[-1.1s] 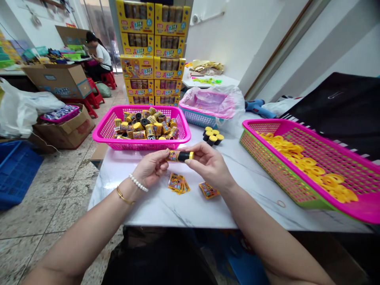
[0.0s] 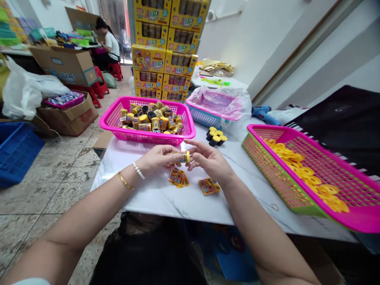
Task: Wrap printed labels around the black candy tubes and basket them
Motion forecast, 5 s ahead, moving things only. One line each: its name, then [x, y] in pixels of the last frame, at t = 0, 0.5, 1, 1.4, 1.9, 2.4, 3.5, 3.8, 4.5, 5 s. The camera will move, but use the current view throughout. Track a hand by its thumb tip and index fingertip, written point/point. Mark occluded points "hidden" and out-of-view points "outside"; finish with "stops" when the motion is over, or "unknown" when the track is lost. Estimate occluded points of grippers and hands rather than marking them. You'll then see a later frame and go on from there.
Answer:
black candy tube with yellow cap: [183, 158] [180, 159] [181, 160] [181, 159] [179, 117] hidden hidden hidden hidden hidden
yellow printed label sleeve: [179, 158] [178, 158] [180, 159] [180, 159] [178, 116] hidden hidden hidden hidden hidden
yellow printed label sleeve: hidden hidden hidden hidden hidden [179, 164] [186, 152] [185, 152] [182, 154] [181, 158]
left hand: [186, 157]/[180, 160] [181, 143]/[177, 163] [182, 144]/[179, 161] [181, 143]/[181, 161] [183, 163]/[178, 164] [177, 160]/[176, 163] [181, 151]/[181, 153] [180, 149]/[176, 153] [183, 153]/[180, 156] [184, 155]/[180, 158]
right hand: [188, 155]/[180, 145] [185, 160]/[183, 152] [186, 161]/[186, 157] [186, 160]/[186, 157] [182, 122]/[182, 110] [184, 158]/[186, 164] [188, 150]/[182, 160] [185, 152]/[180, 160] [180, 158]/[178, 166] [209, 135]/[215, 134]

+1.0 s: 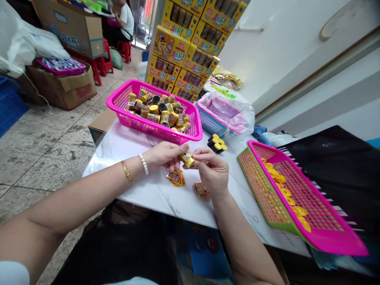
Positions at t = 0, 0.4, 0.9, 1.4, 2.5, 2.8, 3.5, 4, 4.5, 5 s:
black candy tube with yellow cap: [188, 159] [188, 158] [196, 116] hidden hidden hidden hidden hidden hidden hidden
yellow printed label sleeve: [186, 158] [188, 158] [196, 114] hidden hidden hidden hidden hidden hidden hidden
yellow printed label sleeve: hidden hidden hidden [182, 163] [194, 153] [193, 153] [189, 154] [187, 158] [183, 146] [183, 146]
left hand: [194, 144]/[184, 160] [194, 143]/[186, 160] [186, 163]/[180, 163] [180, 159]/[178, 161] [191, 151]/[189, 153] [189, 149]/[184, 151] [191, 153]/[187, 155] [192, 155]/[185, 157] [181, 142]/[181, 143] [186, 142]/[181, 144]
right hand: [193, 162]/[194, 158] [194, 160]/[194, 158] [199, 121]/[200, 109] [190, 158]/[188, 164] [199, 152]/[187, 160] [195, 152]/[185, 159] [187, 157]/[181, 165] [212, 140]/[218, 141] [209, 147]/[203, 139] [202, 145]/[200, 147]

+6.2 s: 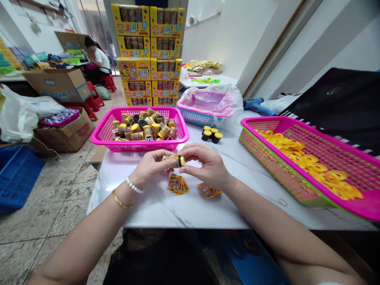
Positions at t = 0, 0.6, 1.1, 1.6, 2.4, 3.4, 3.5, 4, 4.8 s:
black candy tube with yellow cap: hidden hidden hidden hidden [216, 135] [199, 152] stops
yellow printed label sleeve: hidden hidden hidden hidden [174, 178] [181, 166] [181, 164] [177, 163] [180, 159]
left hand: [180, 159]/[177, 155] [176, 158]/[173, 153] [178, 157]/[174, 159] [175, 152]/[176, 161] [179, 173]/[176, 174] [181, 163]/[180, 165] [183, 165]/[181, 166] [179, 159]/[173, 169] [175, 152]/[174, 160]
right hand: [179, 170]/[179, 156] [180, 163]/[176, 158] [175, 165]/[171, 152] [173, 174]/[169, 154] [216, 133]/[220, 135] [181, 162]/[181, 173] [180, 162]/[180, 170] [178, 162]/[181, 165] [184, 155]/[186, 164]

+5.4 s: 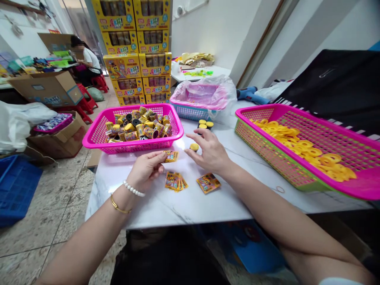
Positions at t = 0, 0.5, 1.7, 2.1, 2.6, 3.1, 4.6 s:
black candy tube with yellow cap: [194, 149] [182, 147] [182, 154] [175, 160] [169, 159] [175, 164] [169, 115]
yellow printed label sleeve: [171, 157] [168, 153] [171, 154] [166, 160] [166, 159] [173, 163] [168, 115]
left hand: [168, 154]/[168, 155] [164, 152]/[165, 152] [167, 147]/[166, 155] [174, 159]/[171, 155] [179, 164]/[172, 155] [181, 165]/[175, 159] [176, 164]/[169, 168]
right hand: [185, 149]/[185, 140] [187, 148]/[182, 141] [179, 157]/[183, 151] [176, 168]/[174, 156] [178, 163]/[172, 157] [176, 153]/[179, 162] [167, 117]/[169, 114]

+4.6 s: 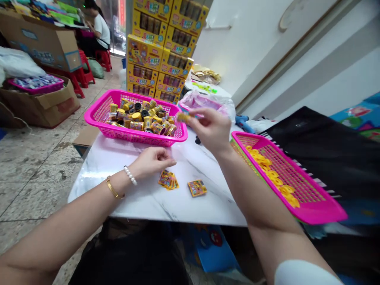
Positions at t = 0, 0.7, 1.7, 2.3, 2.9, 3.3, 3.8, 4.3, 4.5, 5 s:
black candy tube with yellow cap: hidden [198, 141] [200, 151] [200, 151] [200, 151] [200, 151] [197, 147] [192, 144] [187, 147] [185, 147]
yellow printed label sleeve: hidden [167, 180] [176, 151] [174, 153] [175, 152] [173, 152] [171, 153] [164, 145] [166, 147] [167, 148]
left hand: [176, 164]/[167, 166] [165, 180]/[165, 177] [166, 145]/[164, 150] [172, 151]/[170, 153] [172, 151]/[169, 153] [176, 153]/[169, 153] [174, 152]/[167, 155] [163, 145]/[163, 145] stops
right hand: [183, 119]/[184, 116] [196, 140]/[196, 138] [177, 148]/[174, 154] [179, 151]/[175, 158] [179, 150]/[176, 158] [174, 153]/[172, 161] [197, 150]/[193, 145] [198, 146]/[188, 140] [194, 147]/[186, 141] [186, 147]/[185, 143]

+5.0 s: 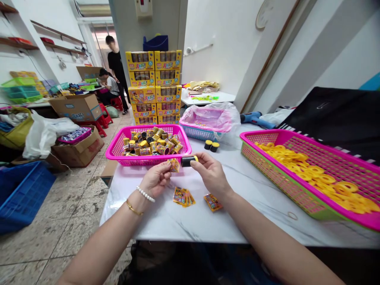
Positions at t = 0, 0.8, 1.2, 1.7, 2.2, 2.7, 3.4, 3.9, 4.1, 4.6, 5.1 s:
black candy tube with yellow cap: [189, 162] [189, 164] [179, 171] [175, 169] [181, 175] [177, 177] hidden hidden hidden hidden hidden
yellow printed label sleeve: [175, 165] [178, 163] [174, 171] [173, 169] [179, 175] [176, 176] hidden hidden hidden hidden hidden
black candy tube with yellow cap: [215, 146] [215, 146] [215, 146] [215, 146] [215, 146] [215, 146] [217, 150] [218, 152] [207, 159] [197, 164] [197, 164]
yellow printed label sleeve: hidden hidden hidden hidden hidden hidden hidden [182, 196] [181, 190] [183, 176] [180, 178]
left hand: [172, 164]/[172, 163] [175, 161]/[173, 162] [184, 172]/[179, 167] [183, 173]/[179, 166] [179, 166]/[179, 174] [175, 163]/[177, 177] [174, 165]/[178, 173] [183, 194]/[181, 197] [183, 186]/[179, 188] [181, 172]/[180, 175] [176, 182]/[177, 173]
right hand: [188, 161]/[189, 158] [184, 169]/[190, 161] [181, 174]/[181, 168] [179, 177]/[178, 168] [183, 178]/[183, 172] [180, 179]/[177, 175] [183, 131]/[183, 120] [216, 151]/[217, 147] [205, 160]/[206, 155] [177, 168]/[180, 176] [181, 175]/[182, 173]

